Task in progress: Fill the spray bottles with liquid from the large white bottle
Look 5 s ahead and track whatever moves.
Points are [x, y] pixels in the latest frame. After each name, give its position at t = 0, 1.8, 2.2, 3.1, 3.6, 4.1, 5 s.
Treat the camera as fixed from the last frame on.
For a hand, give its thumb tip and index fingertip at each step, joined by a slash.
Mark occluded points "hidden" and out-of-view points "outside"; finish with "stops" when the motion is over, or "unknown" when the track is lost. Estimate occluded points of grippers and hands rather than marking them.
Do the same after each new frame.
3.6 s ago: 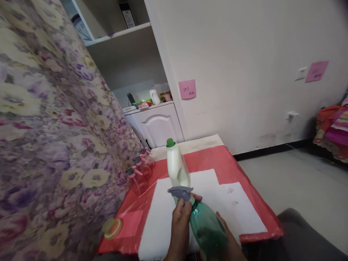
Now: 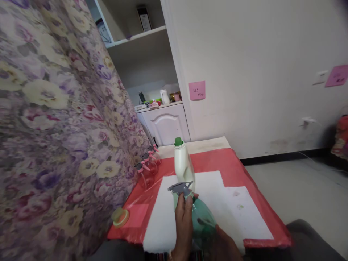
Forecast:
green spray bottle: [201, 219] [183, 218] [137, 198] [137, 191] stops
left hand: [189, 197]/[193, 195] [185, 223]/[175, 202] [144, 198]/[130, 192] [145, 190]/[130, 189] [145, 190]/[127, 191] [147, 200]/[128, 201] [169, 213]/[165, 200]
right hand: [211, 224]/[200, 224] [207, 218]/[191, 238] [206, 221]/[194, 235] unknown

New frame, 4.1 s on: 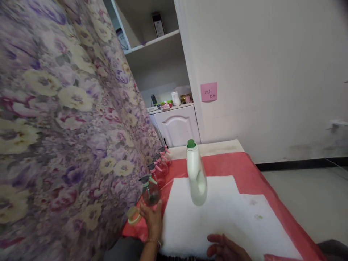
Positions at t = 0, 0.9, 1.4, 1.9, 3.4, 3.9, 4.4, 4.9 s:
left hand: [160, 199]/[142, 199] [181, 214]/[177, 201] unknown
right hand: [220, 234]/[210, 239] [221, 236]/[218, 217] [221, 235]/[218, 215] [222, 236]/[220, 218] [227, 240]/[223, 223] [226, 239]/[225, 223] [230, 246]/[226, 228] [234, 253]/[229, 234]

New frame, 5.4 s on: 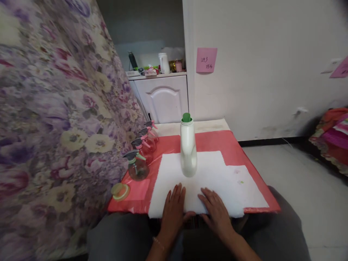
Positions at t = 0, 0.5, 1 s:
left hand: [191, 210]/[185, 189] [178, 208]/[184, 189] [190, 210]/[190, 190]

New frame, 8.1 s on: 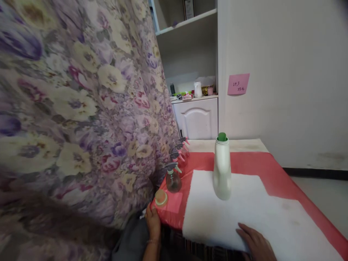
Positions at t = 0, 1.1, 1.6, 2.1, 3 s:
left hand: [156, 202]/[152, 200] [204, 220]/[206, 205] unknown
right hand: [251, 251]/[236, 231] [260, 240]/[253, 226] unknown

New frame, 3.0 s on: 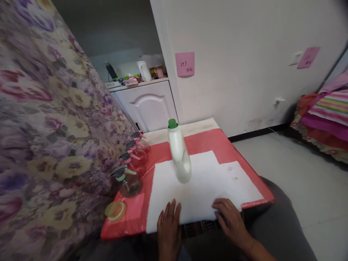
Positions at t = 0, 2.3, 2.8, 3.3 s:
left hand: [172, 223]/[180, 205] [135, 199]/[128, 192] [165, 208]/[166, 201] unknown

